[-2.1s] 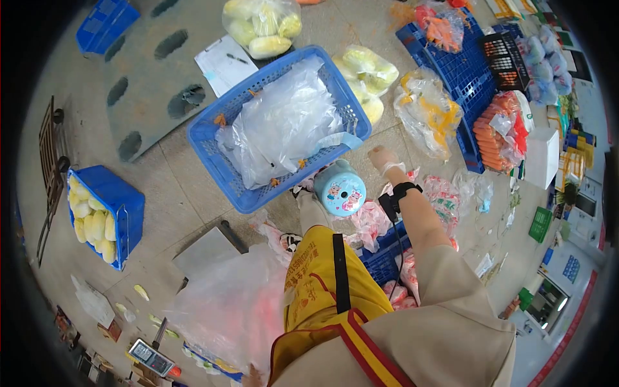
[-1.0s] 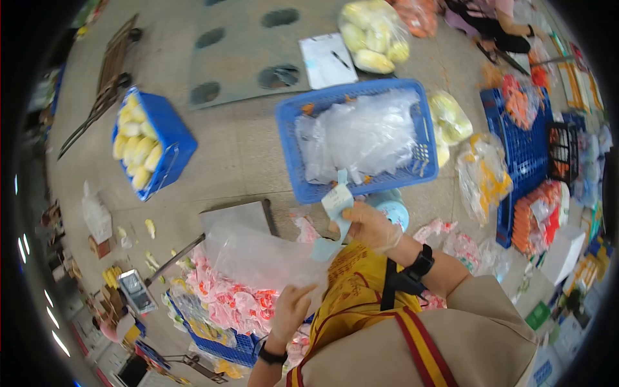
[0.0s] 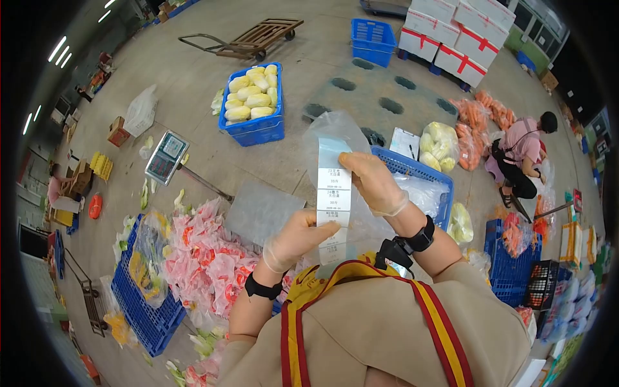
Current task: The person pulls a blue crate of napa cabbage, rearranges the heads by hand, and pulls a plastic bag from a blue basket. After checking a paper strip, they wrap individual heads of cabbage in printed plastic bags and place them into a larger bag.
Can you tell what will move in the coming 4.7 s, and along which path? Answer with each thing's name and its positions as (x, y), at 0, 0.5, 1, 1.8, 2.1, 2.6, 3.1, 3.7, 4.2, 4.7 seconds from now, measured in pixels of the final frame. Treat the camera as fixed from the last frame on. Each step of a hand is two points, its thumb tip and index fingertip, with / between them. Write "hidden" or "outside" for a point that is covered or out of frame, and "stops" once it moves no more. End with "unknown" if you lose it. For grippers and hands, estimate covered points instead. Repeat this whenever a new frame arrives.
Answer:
paper label strip: (334, 195) (311, 195) (312, 200) (330, 184) (357, 184) (397, 201) (391, 206) (386, 210) stops
large clear plastic bag: (343, 169) (332, 214) (315, 209) (292, 209) (297, 226) (275, 245) (280, 266) (286, 292) (265, 343) (281, 375)
left hand: (337, 227)/(343, 224) (314, 235)/(322, 232) (310, 230)/(318, 229) (274, 221)/(283, 221) (234, 239)/(238, 235) (217, 286)/(216, 282) unknown
right hand: (343, 169)/(334, 169) (314, 166)/(311, 179) (312, 154)/(306, 166) (340, 151)/(336, 160) (376, 151)/(375, 161) (415, 173)/(413, 175) unknown

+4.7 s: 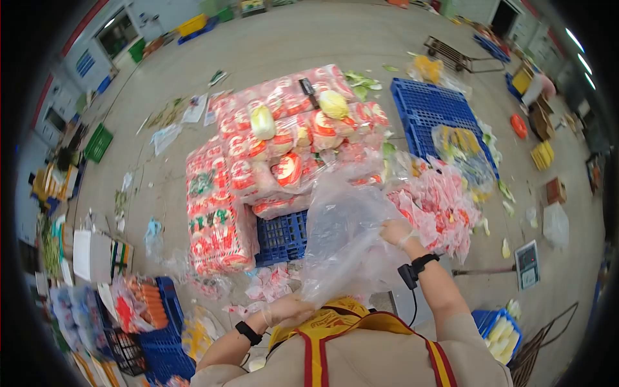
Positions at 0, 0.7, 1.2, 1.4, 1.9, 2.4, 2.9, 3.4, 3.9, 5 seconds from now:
large clear plastic bag: (346, 237) (280, 240) (261, 225) (266, 224) (265, 225) (268, 226) (274, 218) (253, 215) (256, 211) (271, 199)
napa cabbage head: (287, 168) (287, 168) (288, 170) (288, 170) (287, 169) (287, 167) (287, 164) (288, 232) (294, 229) (289, 218)
red printed cabbage wrapper: (287, 168) (287, 168) (287, 170) (287, 170) (287, 169) (285, 167) (285, 163) (285, 230) (292, 230) (287, 215)
left hand: (314, 306)/(313, 310) (268, 284)/(276, 284) (272, 258)/(279, 256) (275, 259)/(282, 258) (271, 264)/(278, 264) (276, 259)/(285, 263) (261, 249)/(265, 250) (286, 237)/(289, 235) (248, 232)/(253, 235) (258, 223)/(258, 223)
right hand: (384, 233)/(383, 227) (297, 172)/(307, 174) (286, 166)/(291, 170) (288, 163)/(291, 167) (291, 162)/(291, 167) (291, 158)/(291, 161) (292, 161)/(284, 169) (293, 220)/(291, 227) (293, 224)/(294, 227) (253, 121)/(274, 110)

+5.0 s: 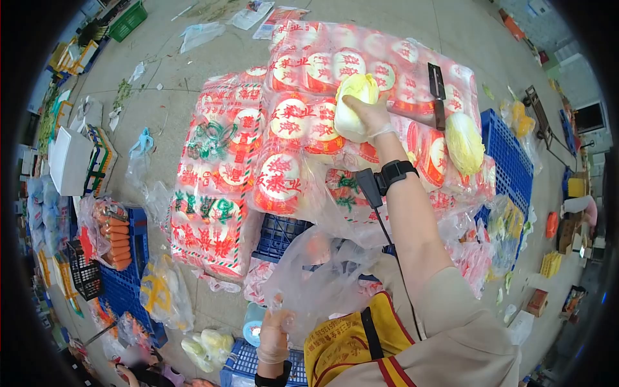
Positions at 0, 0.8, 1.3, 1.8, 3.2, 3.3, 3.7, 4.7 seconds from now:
large clear plastic bag: (319, 276) (320, 272) (309, 277) (285, 277) (286, 261) (286, 259) (241, 293) (241, 293)
napa cabbage head: (317, 249) (317, 249) (317, 249) (317, 249) (318, 243) (320, 242) (334, 262) (249, 350)
red printed cabbage wrapper: (317, 249) (317, 249) (317, 249) (317, 249) (318, 244) (319, 243) (332, 260) (240, 358)
pale yellow napa cabbage head: (356, 106) (406, 155) (324, 274) (298, 260) (299, 254) (299, 254) (299, 254) hidden
left hand: (286, 314)/(282, 297) (279, 310)/(276, 293) (290, 312)/(272, 286) (273, 307)/(257, 289) (328, 291)/(326, 275) (325, 283)/(321, 269) (316, 275)/(317, 273) (254, 321)/(274, 312)
right hand: (347, 100)/(386, 95) (443, 168)/(409, 152) (329, 265)/(322, 269) (298, 266)/(308, 252) (319, 234)/(320, 231) (326, 229)/(325, 227) (345, 263)/(332, 266) (264, 326)/(254, 322)

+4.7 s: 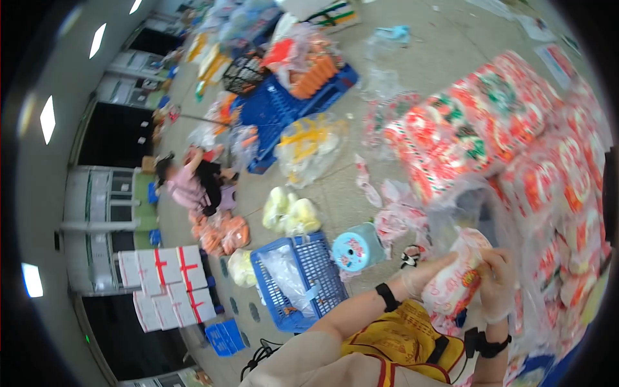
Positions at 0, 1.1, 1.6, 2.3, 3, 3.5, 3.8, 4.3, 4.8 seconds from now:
napa cabbage head: (457, 274) (395, 278) (389, 288) (359, 248) (364, 254) (369, 256) (373, 265) (394, 251) hidden
red printed cabbage wrapper: (457, 274) (385, 278) (377, 293) (345, 246) (364, 241) (379, 231) (406, 226) (457, 244) (482, 296)
left hand: (453, 252)/(467, 262) (394, 256)/(414, 260) (376, 270)/(394, 267) (352, 242)/(369, 237) (358, 247)/(378, 241) (363, 247)/(383, 240) (366, 253)/(386, 247) (394, 271)/(381, 231) unknown
right hand: (483, 267)/(486, 257) (420, 255)/(418, 256) (423, 227)/(421, 226) (374, 259)/(369, 254) (430, 256)/(431, 258) (398, 244)/(398, 230) (424, 233)/(412, 230) (425, 254)/(422, 241) (436, 307)/(445, 282)

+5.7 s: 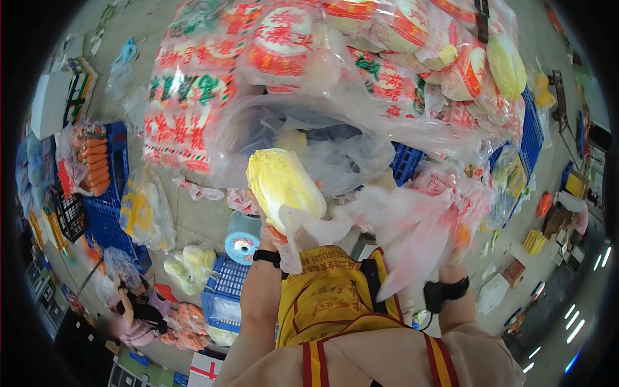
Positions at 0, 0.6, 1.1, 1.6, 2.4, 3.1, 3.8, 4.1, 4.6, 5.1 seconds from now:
large clear plastic bag: (305, 145) (305, 145) (305, 145) (295, 151) (282, 158) (297, 152) (371, 156) stops
napa cabbage head: hidden (344, 158) hidden hidden (309, 119) (309, 119) (309, 119) hidden hidden hidden
yellow-green napa cabbage head: (506, 66) (506, 66) (506, 66) (508, 59) (337, 176) (326, 158) stops
napa cabbage head: (400, 21) (400, 21) (400, 21) (400, 21) (400, 21) (400, 21) (400, 21) (400, 21) (400, 21) (399, 36)
red printed cabbage wrapper: (400, 21) (400, 21) (400, 21) (400, 21) (400, 21) (400, 21) (400, 21) (400, 21) (400, 21) (399, 36)
right hand: (425, 228)/(419, 219) (382, 181)/(385, 167) (491, 192)/(502, 183) (515, 59)/(516, 56) (351, 166)/(342, 164) (341, 179)/(343, 156) (339, 45)/(345, 28) (312, 65)/(309, 47) (433, 43)/(432, 34) (408, 1)/outside

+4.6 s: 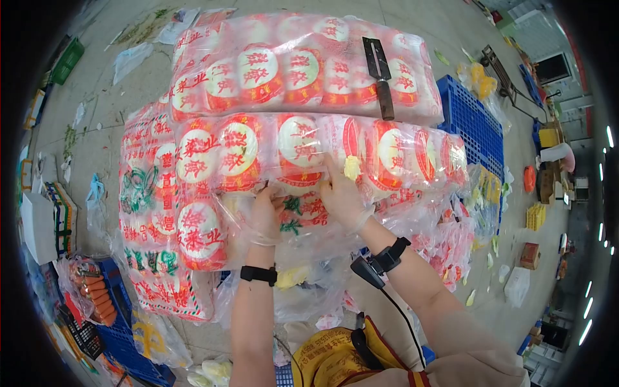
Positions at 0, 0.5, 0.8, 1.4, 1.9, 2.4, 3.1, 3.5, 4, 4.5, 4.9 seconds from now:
napa cabbage head: (301, 150) (295, 178) (311, 226) (331, 230) (332, 231) (322, 220) (349, 230) (354, 230) (349, 233) (361, 215) (353, 206)
red printed cabbage wrapper: (301, 150) (295, 178) (311, 226) (331, 230) (332, 231) (367, 209) (382, 236) (374, 243) (369, 248) (374, 229) (366, 226)
left hand: (272, 188)/(278, 183) (267, 184)/(281, 173) (282, 245)/(287, 231) (324, 254)/(312, 229) (314, 237)/(302, 219) (309, 232)/(297, 216) (338, 253)/(344, 234) (339, 247)/(345, 227) (328, 239)/(340, 220) (362, 228)/(367, 204) (347, 230)/(359, 215)
right hand: (326, 178)/(324, 162) (288, 139)/(290, 129) (326, 210)/(329, 200) (353, 237)/(354, 227) (347, 251)/(344, 248) (385, 221)/(381, 221) (411, 242)/(416, 230) (365, 253)/(366, 241) (362, 267)/(361, 259) (370, 233)/(368, 231) (365, 241)/(366, 238)

